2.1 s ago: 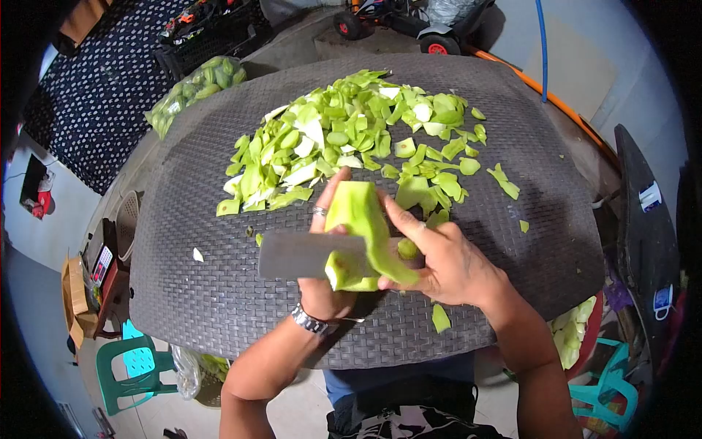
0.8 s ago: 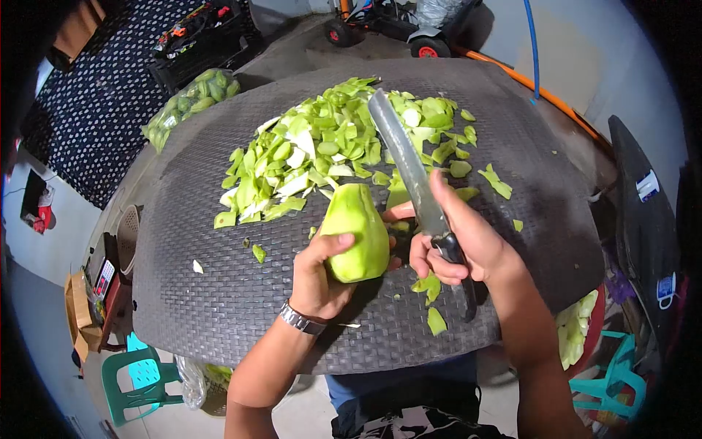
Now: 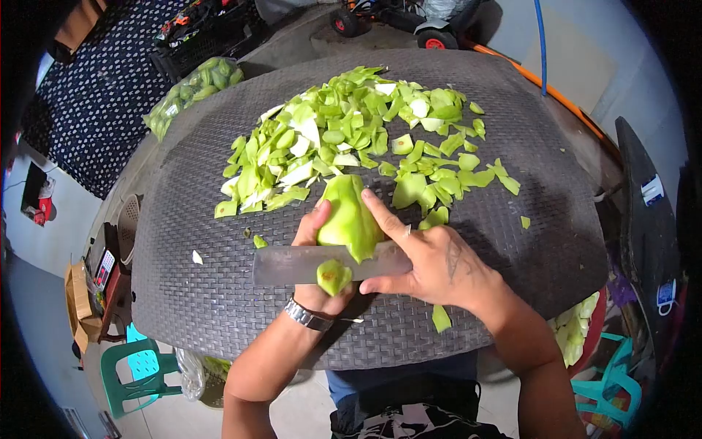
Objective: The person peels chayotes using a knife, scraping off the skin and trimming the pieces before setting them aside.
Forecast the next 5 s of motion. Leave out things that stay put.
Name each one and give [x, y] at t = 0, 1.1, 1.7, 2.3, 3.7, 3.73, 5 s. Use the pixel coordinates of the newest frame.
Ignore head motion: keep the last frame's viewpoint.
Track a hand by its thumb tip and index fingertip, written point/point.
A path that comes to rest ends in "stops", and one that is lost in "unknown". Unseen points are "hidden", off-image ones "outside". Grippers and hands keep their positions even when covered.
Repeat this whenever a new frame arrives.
broad steel knife with black handle: [356, 263] [363, 247] [368, 212] [368, 241] [380, 178] [366, 199] [356, 259]
peeled green chayote: [347, 223] [363, 219] [369, 249] [373, 227] [351, 222] [351, 231] [360, 220]
left hand: [316, 203]/[354, 195] [326, 200]/[368, 196] [333, 219]/[376, 214] [335, 214]/[371, 203] [326, 197]/[357, 192] [323, 197]/[353, 193] [322, 192]/[370, 190]
right hand: [363, 295]/[370, 190] [372, 280]/[403, 162] [387, 243]/[410, 182] [382, 271]/[404, 186] [401, 225]/[413, 202] [393, 241]/[409, 203] [377, 290]/[400, 172]

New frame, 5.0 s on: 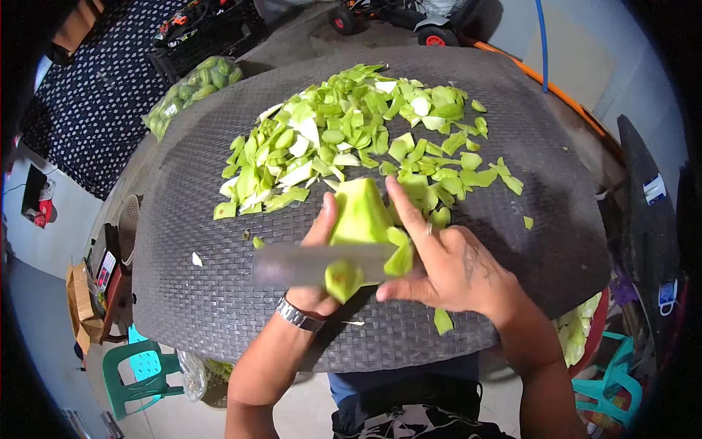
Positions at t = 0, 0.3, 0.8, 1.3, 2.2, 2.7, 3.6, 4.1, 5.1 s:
broad steel knife with black handle: [356, 263] [355, 260] [406, 172] [350, 259] [351, 233] [399, 210] [568, 145] [506, 146] [457, 230]
peeled green chayote: [360, 223] [363, 227] [366, 249] [346, 219] [348, 230] [350, 254] [356, 303] [344, 317] [358, 345]
left hand: [321, 195]/[370, 192] [335, 199]/[376, 195] [339, 205]/[387, 208] [317, 200]/[355, 196] [311, 207]/[361, 203] [311, 212]/[373, 212] [306, 275]/[368, 259] [300, 297]/[347, 288] [315, 331]/[372, 317]
right hand: [377, 295]/[401, 174] [378, 289]/[399, 175] [428, 202]/[446, 178] [370, 294]/[399, 234] [387, 269]/[411, 227] [423, 237]/[456, 212] [573, 162]/[520, 189] [511, 207]/[518, 204] [481, 268]/[480, 240]

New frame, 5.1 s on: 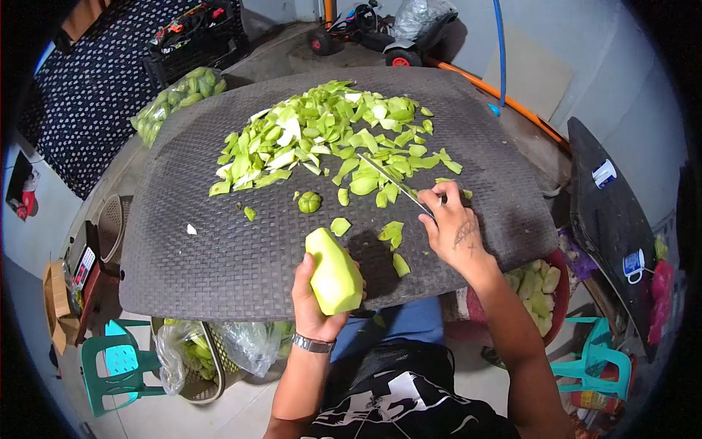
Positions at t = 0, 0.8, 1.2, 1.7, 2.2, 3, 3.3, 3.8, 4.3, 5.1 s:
broad steel knife with black handle: [404, 189] [435, 153] [408, 199] [361, 273] [365, 282] [336, 286] [378, 276] [397, 280] [409, 270] [440, 240]
peeled green chayote: [333, 272] [326, 270] [350, 255] [363, 259] [366, 264] [362, 269] [368, 267] [389, 263] [403, 255] [427, 230]
left hand: [300, 255]/[343, 252] [286, 248]/[325, 244] [319, 233]/[352, 222] [331, 230]/[354, 228] [334, 237]/[353, 229] [311, 229]/[367, 224] [351, 292]/[296, 217] [359, 260]/[388, 234] [379, 250]/[410, 225] [419, 248]/[434, 204]
right hand: [427, 219]/[421, 194] [442, 175]/[448, 173] [404, 275]/[412, 241] [388, 312]/[398, 254] [389, 313]/[398, 252] [380, 315]/[393, 253] [391, 294]/[391, 254] [400, 292]/[416, 284] [417, 286]/[426, 281] [444, 254]/[455, 252]

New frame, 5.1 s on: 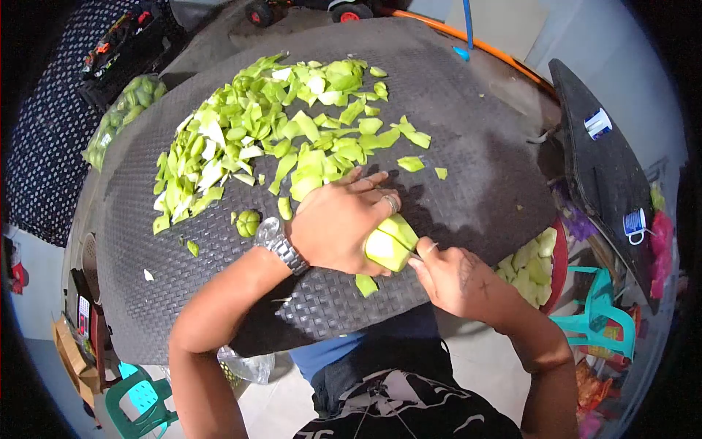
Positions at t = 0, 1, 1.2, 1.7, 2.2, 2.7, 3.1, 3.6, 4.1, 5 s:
broad steel knife with black handle: [408, 249] [448, 203] [454, 200] [394, 286] [385, 298] [392, 304] [389, 304] [385, 307] [379, 304] [373, 308]
peeled green chayote: [389, 241] [357, 255] [374, 251] [318, 264] [314, 270] [316, 268] [318, 258] [306, 261] [311, 266] [317, 275]
left hand: [381, 265]/[394, 207] [370, 266]/[322, 222] [385, 268]/[354, 230] [268, 247]/[312, 210] [270, 245]/[312, 226] [282, 238]/[319, 229] [287, 250]/[311, 220] [265, 254]/[295, 218] [268, 253]/[302, 222] [278, 259]/[309, 225]
right hand: [415, 268]/[428, 262] [437, 258]/[429, 256] [445, 255]/[431, 241] [417, 322]/[411, 273] [407, 337]/[400, 292] [413, 335]/[402, 294] [415, 334]/[404, 294] [412, 340]/[401, 298] [395, 335]/[390, 289] [392, 340]/[382, 291]

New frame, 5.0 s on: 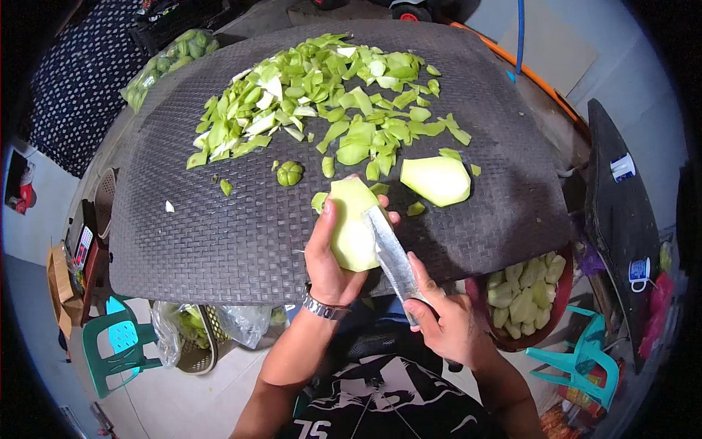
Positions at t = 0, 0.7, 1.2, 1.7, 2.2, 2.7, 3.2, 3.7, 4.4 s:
broad steel knife with black handle: [398, 270] [398, 279] [413, 274] [378, 289] [375, 286] [372, 285] [378, 282] [419, 265] [406, 282]
peeled green chayote: [354, 225] [348, 224] [296, 207] [326, 220] [336, 237] [334, 244] [347, 243] [334, 222] [350, 220]
left hand: [323, 199]/[357, 179] [348, 224]/[360, 190] [253, 196]/[278, 158] [276, 195]/[322, 175] [277, 224]/[324, 200] [258, 241]/[317, 211] [345, 290]/[332, 199] [303, 207]/[327, 177] [324, 196]/[355, 173]
right hand: [409, 307]/[411, 254] [402, 318]/[402, 270] [421, 329]/[412, 293] [397, 322]/[417, 291] [393, 316]/[415, 289] [394, 312]/[413, 287] [396, 309]/[411, 288] [437, 291]/[423, 293] [421, 304]/[427, 303]

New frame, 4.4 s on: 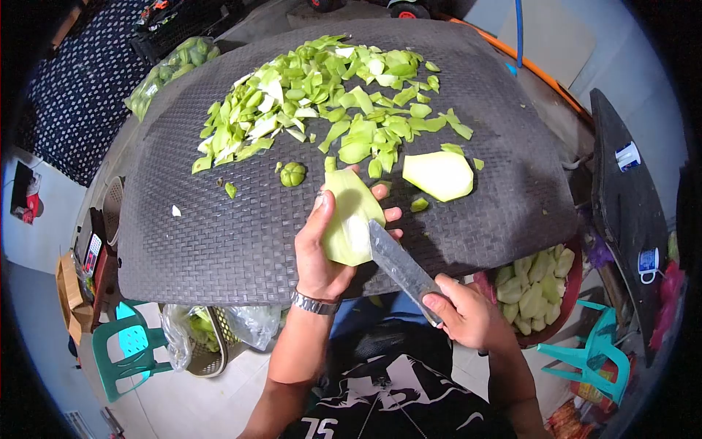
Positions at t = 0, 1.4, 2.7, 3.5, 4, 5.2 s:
broad steel knife with black handle: [411, 279] [398, 243] [391, 187] [390, 194] [352, 109] [472, 150]
peeled green chayote: [351, 217] [344, 179] [312, 141] [327, 145] [330, 155] hidden
left hand: [324, 193]/[355, 170] [348, 164]/[337, 133] [310, 135]/[319, 116] [323, 129]/[322, 120] [334, 129]/[329, 124] [434, 228]/[428, 255]
right hand: [426, 300]/[433, 300] [401, 254]/[407, 272] [399, 180]/[397, 214] [382, 209]/[380, 221] [341, 147]/[361, 142] [443, 175]/[456, 172]

